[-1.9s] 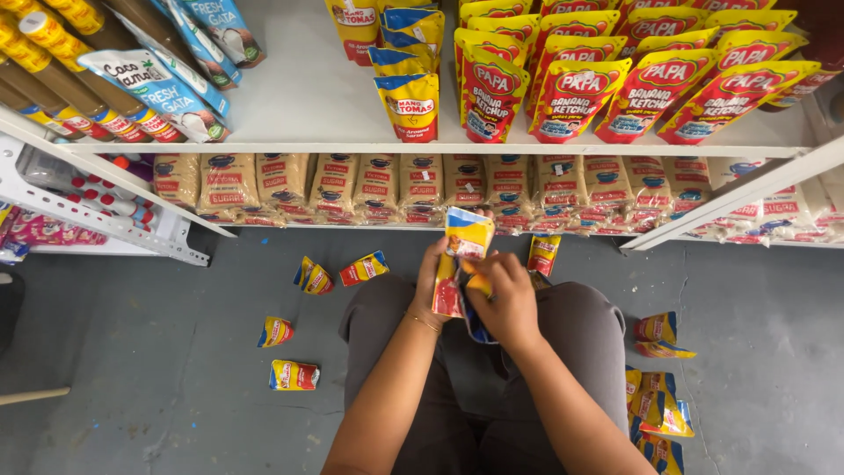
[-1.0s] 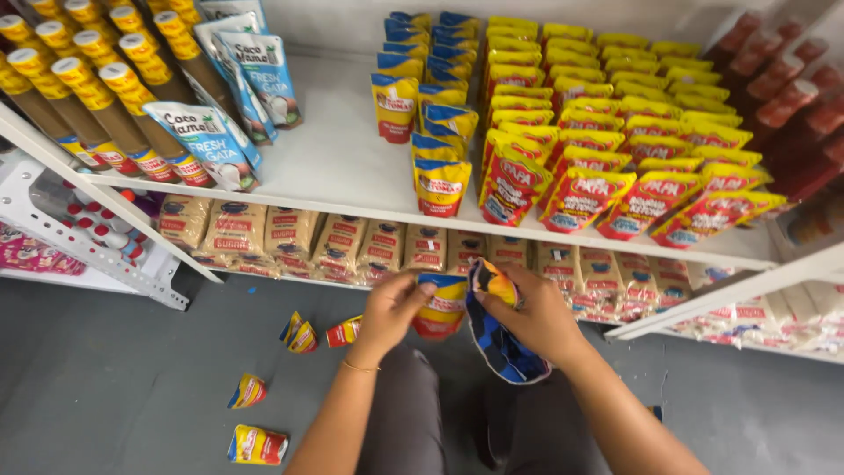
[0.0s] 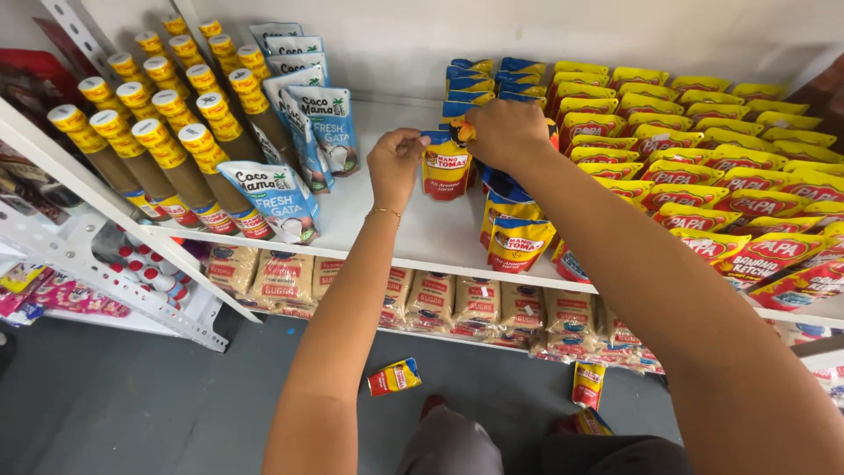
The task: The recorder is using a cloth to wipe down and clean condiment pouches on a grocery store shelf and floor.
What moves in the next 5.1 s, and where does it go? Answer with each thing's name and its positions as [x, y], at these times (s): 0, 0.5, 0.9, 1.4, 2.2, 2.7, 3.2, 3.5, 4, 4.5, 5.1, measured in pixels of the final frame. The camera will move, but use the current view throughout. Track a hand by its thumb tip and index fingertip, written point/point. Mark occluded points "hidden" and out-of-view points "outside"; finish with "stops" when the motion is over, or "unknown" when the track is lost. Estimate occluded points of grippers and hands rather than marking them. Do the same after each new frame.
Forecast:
multicolored cloth: [485, 161] [491, 167] [504, 155] [652, 201] [631, 319] [540, 293] [541, 288] [539, 290] [556, 348] [633, 395] [546, 314]
yellow Mang Tomas sauce pouch: [446, 165] [453, 169] [470, 207] stops
yellow Mang Tomas sauce pouch: [588, 383] [588, 383] [588, 383] [588, 383] [588, 383] [588, 383] [588, 383] [497, 254] [520, 290] [506, 304] [503, 312]
left hand: [428, 138]/[422, 136] [436, 144]/[432, 143] [431, 154]/[422, 144] [439, 241]/[420, 221] [513, 289]/[510, 287] [503, 290]/[498, 291] [490, 275]/[489, 278] [482, 283]/[481, 288] [501, 290]/[503, 288] [520, 343]/[528, 312] [509, 342]/[545, 330]
right hand: [473, 148]/[475, 128] [479, 149]/[484, 135] [484, 126]/[490, 101] [638, 162]/[662, 126] [627, 289]/[639, 276] [532, 271]/[534, 269] [529, 264]/[521, 271] [530, 265]/[520, 272] [541, 309]/[528, 311] [613, 342]/[588, 332] [530, 357]/[550, 321]

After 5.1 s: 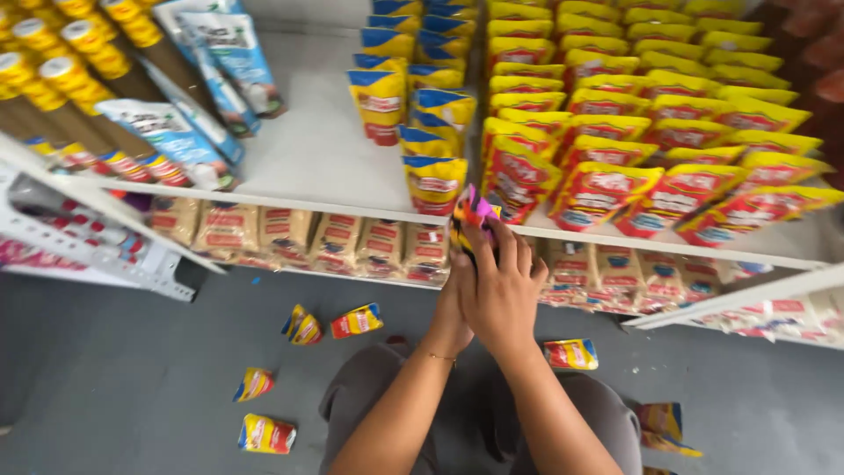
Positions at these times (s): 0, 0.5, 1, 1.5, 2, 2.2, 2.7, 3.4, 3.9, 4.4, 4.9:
multicolored cloth: [473, 218] [485, 256] [456, 258] [537, 232] [488, 247] [537, 231] [448, 270] [520, 236] [451, 278] [451, 282] [454, 275]
yellow Mang Tomas sauce pouch: [458, 235] [473, 255] [455, 234] [530, 279] [529, 243] [537, 274] [485, 226] [523, 265] [484, 233] stops
left hand: [451, 255]/[489, 243] [444, 253]/[485, 248] [418, 240]/[457, 233] [493, 258]/[517, 253] [460, 242]/[494, 239] [488, 256]/[514, 252] [411, 229]/[455, 219] [469, 251]/[497, 248] [410, 228]/[454, 218] [406, 229]/[454, 217] [414, 231]/[460, 221]
right hand: [461, 262]/[477, 223] [478, 303]/[475, 271] [461, 301]/[453, 272] [532, 265]/[531, 233] [489, 285]/[482, 254] [531, 265]/[532, 231] [456, 311]/[446, 279] [516, 272]/[515, 240] [464, 318]/[449, 291] [463, 324]/[448, 297] [464, 313]/[450, 284]

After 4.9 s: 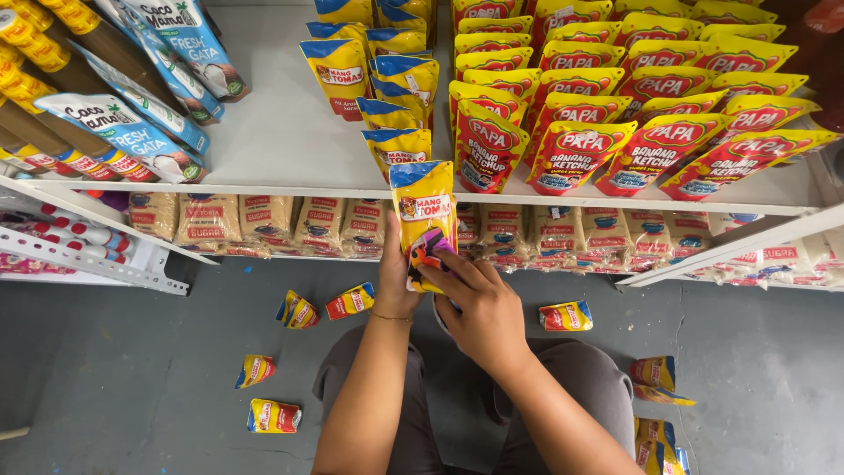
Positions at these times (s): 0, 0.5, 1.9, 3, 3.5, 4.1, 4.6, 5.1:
multicolored cloth: [427, 257] [436, 259] [542, 261] [506, 282] [532, 292] [540, 294] [543, 301] [533, 274]
yellow Mang Tomas sauce pouch: [423, 215] [434, 216] [490, 259] [475, 275] [489, 271] [480, 276] [480, 276] [473, 248]
left hand: [385, 211]/[435, 198] [396, 214]/[437, 203] [479, 248]/[491, 227] [483, 249]/[483, 237] [496, 250]/[491, 242] [485, 239]/[475, 235] [468, 232]/[470, 232] [441, 221]/[448, 216]
right hand: [440, 296]/[423, 267] [442, 293]/[425, 263] [533, 241]/[541, 211] [486, 257]/[490, 220] [500, 258]/[518, 242] [511, 259]/[521, 241] [524, 259]/[519, 258] [531, 234]/[536, 214]

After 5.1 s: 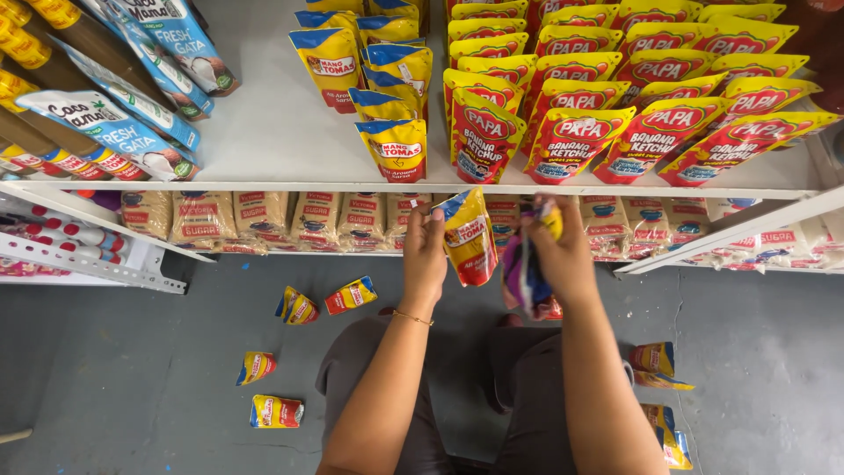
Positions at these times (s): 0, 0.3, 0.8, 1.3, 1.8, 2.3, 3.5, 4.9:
multicolored cloth: [530, 261] [485, 278] [523, 268] [527, 265] [536, 267] [532, 269] [500, 267] [484, 241]
yellow Mang Tomas sauce pouch: [470, 237] [484, 222] [495, 242] [499, 241] [506, 247] [502, 249] [479, 222] [440, 247]
left hand: [436, 211]/[443, 205] [465, 221]/[479, 222] [479, 227]/[487, 220] [482, 228]/[491, 222] [494, 232]/[502, 224] [490, 232]/[499, 225] [461, 217]/[476, 202] [401, 213]/[428, 206]
right hand: [528, 222]/[532, 201] [477, 242]/[487, 223] [515, 225]/[529, 213] [520, 222]/[534, 211] [531, 222]/[546, 210] [527, 225]/[540, 211] [500, 227]/[515, 212] [497, 234]/[490, 205]

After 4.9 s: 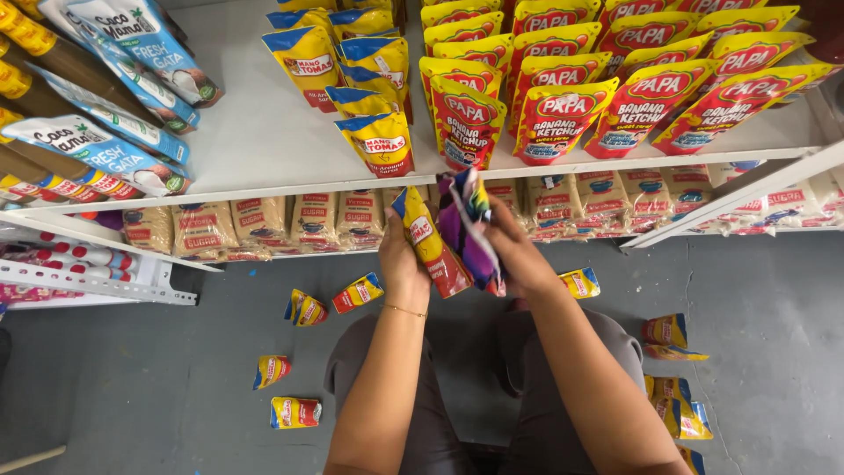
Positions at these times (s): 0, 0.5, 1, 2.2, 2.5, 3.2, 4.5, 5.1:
multicolored cloth: [470, 231] [470, 286] [487, 284] [491, 251] [459, 264] [438, 254] stops
yellow Mang Tomas sauce pouch: [429, 241] [431, 242] [452, 224] [406, 219] [414, 218] [421, 211] stops
left hand: [386, 211]/[414, 202] [387, 205]/[407, 197] [425, 206]/[453, 200] [375, 206]/[403, 179] [392, 205]/[428, 187] [403, 211]/[424, 183] stops
right hand: [482, 224]/[474, 195] [432, 285]/[440, 233] [459, 254]/[460, 231] [492, 227]/[481, 222] [446, 263]/[449, 243] [433, 264]/[445, 242] stops

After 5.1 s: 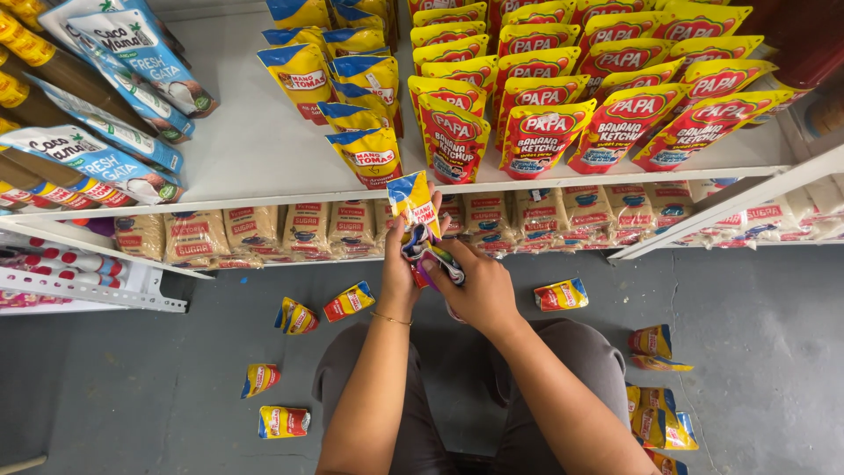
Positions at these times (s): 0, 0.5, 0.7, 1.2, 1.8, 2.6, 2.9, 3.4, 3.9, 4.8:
multicolored cloth: [434, 259] [434, 259] [434, 259] [437, 258] [479, 228] [458, 235] [437, 279] [421, 312] [458, 253] [532, 286]
yellow Mang Tomas sauce pouch: [415, 219] [415, 219] [416, 219] [413, 220] [434, 238] [442, 259] [431, 247] [428, 248] [448, 279] [441, 264]
left hand: [398, 214]/[420, 186] [397, 214]/[419, 186] [396, 215]/[419, 186] [392, 213]/[418, 185] [407, 220]/[436, 212] [427, 220]/[455, 220] [407, 221]/[448, 226] [402, 219]/[446, 221] [421, 242]/[462, 244] [423, 258]/[446, 238]
right hand: [428, 266]/[440, 245] [428, 267]/[440, 245] [427, 267]/[439, 245] [428, 265]/[439, 243] [473, 229]/[485, 213] [456, 250]/[466, 226] [441, 297]/[443, 269] [432, 339]/[427, 309] [457, 278]/[467, 247] [548, 277]/[530, 263]

